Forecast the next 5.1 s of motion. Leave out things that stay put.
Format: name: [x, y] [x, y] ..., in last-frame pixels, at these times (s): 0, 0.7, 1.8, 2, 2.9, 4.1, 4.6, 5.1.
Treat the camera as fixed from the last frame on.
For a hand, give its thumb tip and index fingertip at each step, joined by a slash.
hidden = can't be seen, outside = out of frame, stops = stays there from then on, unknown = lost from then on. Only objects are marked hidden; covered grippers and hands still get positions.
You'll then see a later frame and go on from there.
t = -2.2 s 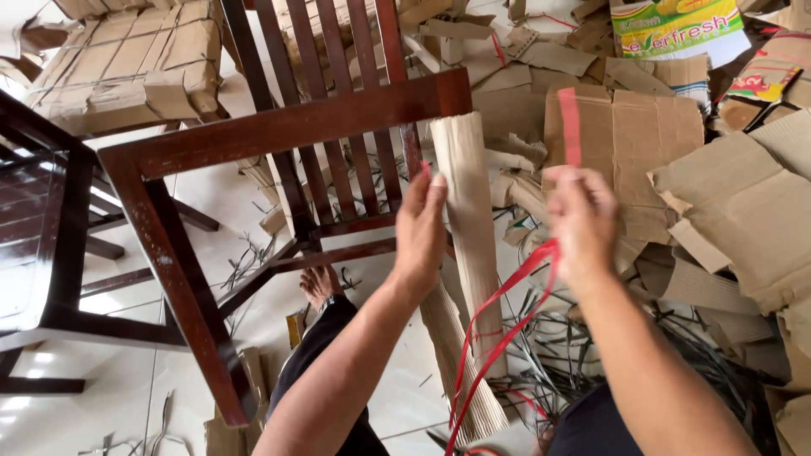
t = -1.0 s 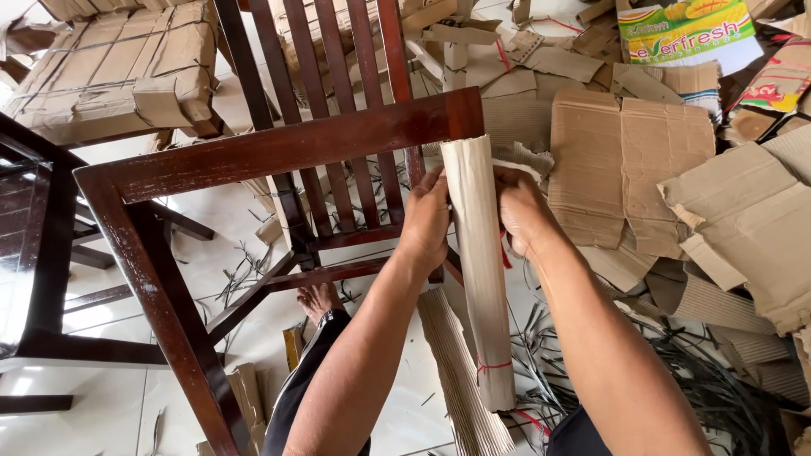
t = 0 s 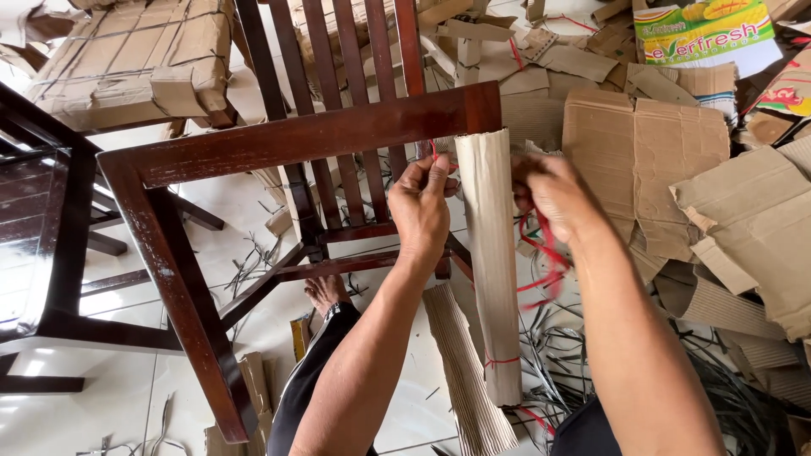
red plastic string: [545, 253] [484, 319] [456, 277] [463, 274] [448, 272] [439, 274] [443, 270] [451, 264]
left hand: [440, 155]/[448, 159] [464, 170]/[474, 173] [472, 188]/[478, 192] [475, 169]/[480, 179] [468, 188]/[471, 192] [471, 192]/[470, 193] [456, 188]/[454, 187] [456, 184]/[451, 186]
right hand: [515, 171]/[506, 173] [464, 229]/[451, 230] [502, 175]/[499, 190] [486, 201]/[487, 209] [484, 201]/[475, 196] [479, 213]/[477, 212] [484, 191]/[476, 183] [485, 185]/[479, 153]

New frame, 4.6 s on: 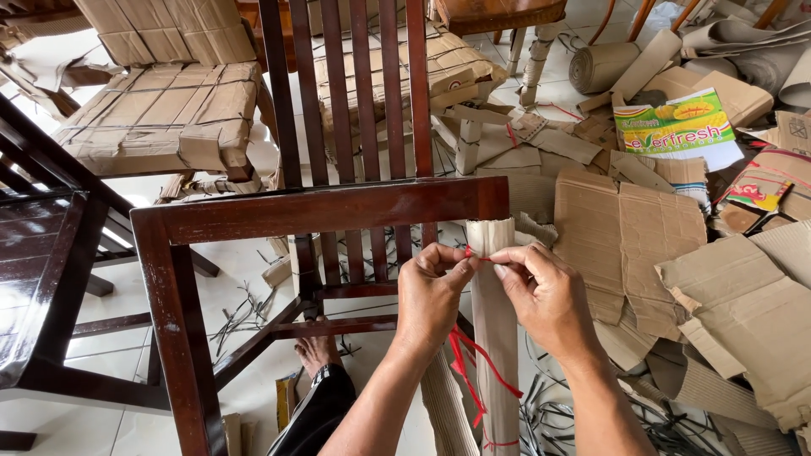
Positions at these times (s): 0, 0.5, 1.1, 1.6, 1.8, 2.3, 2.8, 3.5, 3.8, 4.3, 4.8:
red plastic string: [459, 339] [468, 334] [452, 334] [469, 348] [470, 344] [466, 332] [462, 347] [474, 340] [481, 340] [480, 333] [491, 341]
left hand: [474, 262]/[471, 260] [474, 258]/[469, 259] [474, 268]/[469, 264] [471, 274]/[470, 271] [471, 266]/[466, 267] [484, 260]/[473, 263] [492, 260]/[492, 274] [479, 254]/[482, 250] [481, 256]/[479, 251] [488, 253]/[461, 235] [493, 256]/[466, 238]
right hand: [500, 267]/[493, 259] [502, 261]/[499, 233] [499, 280]/[490, 259] [497, 261]/[504, 267] [496, 263]/[501, 267] [496, 254]/[496, 257] [495, 282]/[492, 292] [509, 265]/[495, 257] [508, 270]/[497, 262] [503, 246]/[504, 242] [538, 237]/[535, 239]

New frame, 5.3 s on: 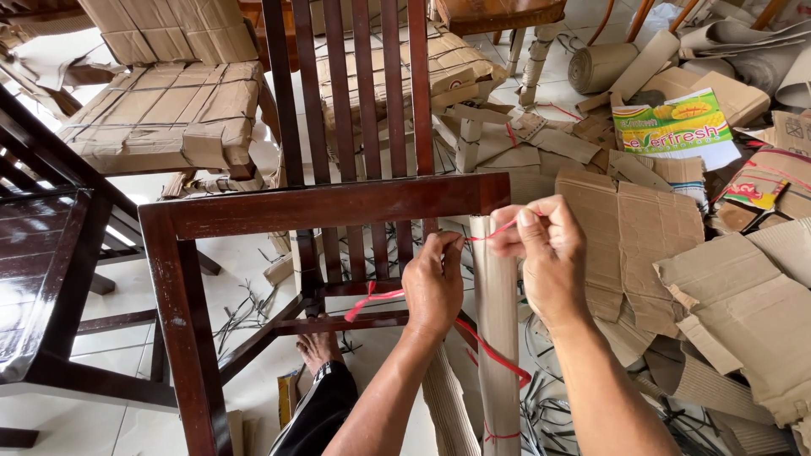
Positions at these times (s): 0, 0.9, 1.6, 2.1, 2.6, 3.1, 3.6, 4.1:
red plastic string: [466, 327] [460, 338] [446, 346] [451, 351] [444, 344] [453, 346] stops
left hand: [456, 244]/[456, 242] [468, 227]/[473, 248] [469, 240]/[471, 248] [467, 244]/[469, 247] [484, 250]/[481, 254] [458, 248]/[466, 241] [462, 257]/[458, 226] [471, 256]/[468, 226]
right hand: [527, 207]/[519, 216] [533, 204]/[533, 222] [547, 219]/[539, 231] [536, 229]/[534, 243] [473, 270]/[480, 274] [488, 270]/[482, 260] [498, 251]/[487, 242] [487, 249]/[485, 243]

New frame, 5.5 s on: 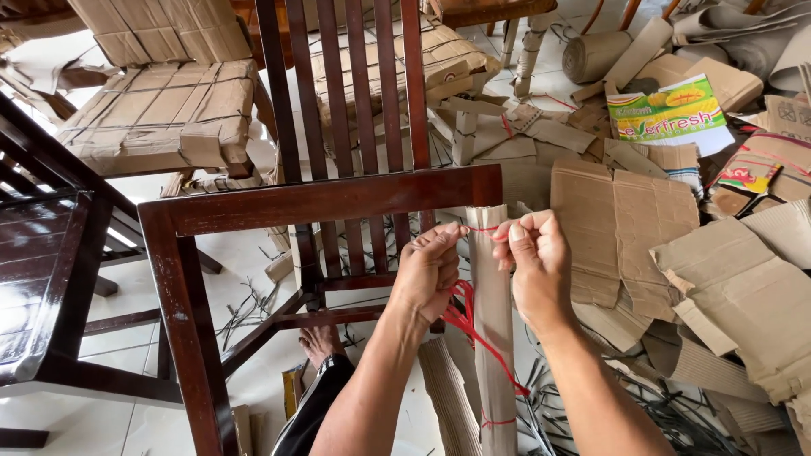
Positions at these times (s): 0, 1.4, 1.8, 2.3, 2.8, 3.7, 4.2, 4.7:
red plastic string: [464, 317] [479, 358] [477, 353] [478, 357] [475, 352] [461, 349] [463, 353] [421, 360]
red-handled scissors: hidden hidden hidden hidden outside [531, 320] [523, 302] outside
left hand: [457, 227]/[464, 231] [475, 239]/[471, 223] [500, 239]/[502, 228] [497, 237]/[496, 232] [492, 230]/[483, 231] [454, 243]/[458, 249] [467, 246]/[462, 256] [412, 243]/[408, 243]

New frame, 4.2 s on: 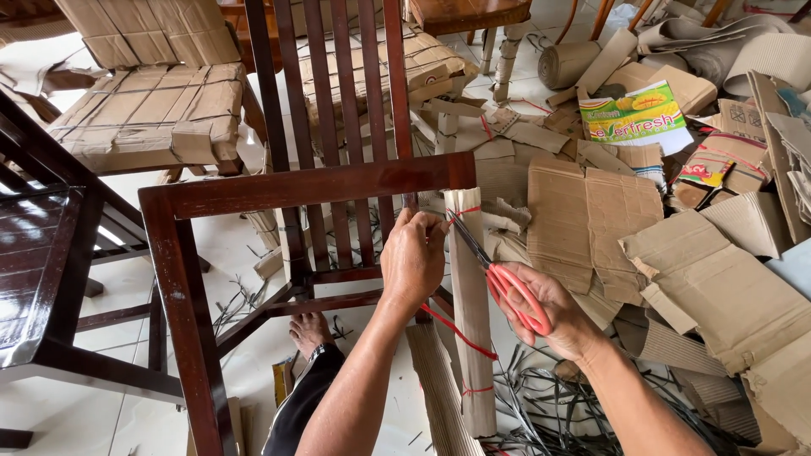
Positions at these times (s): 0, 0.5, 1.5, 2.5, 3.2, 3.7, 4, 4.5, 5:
red plastic string: [444, 323] [405, 326] [429, 377] [499, 406] [440, 337] [497, 389] [487, 413] [500, 414] [492, 413]
red-handled scissors: [497, 275] [506, 428] outside stops
left hand: [446, 226]/[442, 236] [396, 220]/[392, 224] [424, 327]/[424, 336] [482, 368]/[475, 369] [455, 332]/[466, 373] [522, 384]/[511, 382] [513, 373]/[507, 377] [509, 378]/[507, 390] [497, 353]/[492, 357]
right hand: [509, 292]/[489, 272] [505, 452]/[466, 403] [495, 365]/[464, 363] [535, 362]/[513, 383] [510, 356]/[493, 349] [516, 348]/[513, 364] [503, 356]/[505, 361] [515, 355]/[507, 357] [494, 370]/[483, 366]

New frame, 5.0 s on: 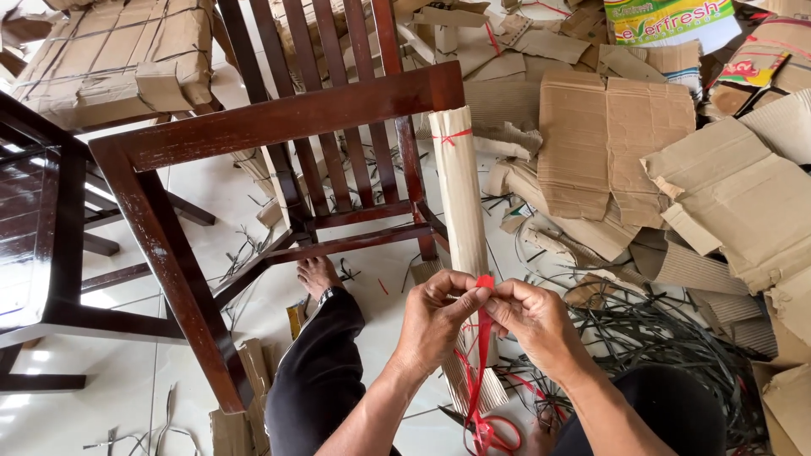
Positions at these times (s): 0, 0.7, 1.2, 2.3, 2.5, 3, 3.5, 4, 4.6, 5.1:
red plastic string: [483, 348] [487, 351] [491, 349] [488, 341] [486, 342] [515, 333] [548, 338] [505, 354] [512, 304] [503, 303]
left hand: [487, 289]/[483, 293] [494, 306]/[483, 299] [490, 303]/[469, 292] [476, 297]/[462, 274] [482, 301]/[465, 277] [495, 372]/[492, 348] [545, 374]/[547, 335] [454, 264]/[467, 269] [436, 201]/[452, 214] [421, 192]/[434, 196]
right hand: [485, 306]/[475, 303] [487, 310]/[488, 310] [489, 309]/[488, 306] [490, 305]/[482, 293] [488, 306]/[482, 298] [569, 253]/[551, 237] [601, 256]/[593, 258] [496, 300]/[495, 312] [497, 212]/[490, 214] [500, 225]/[492, 228]

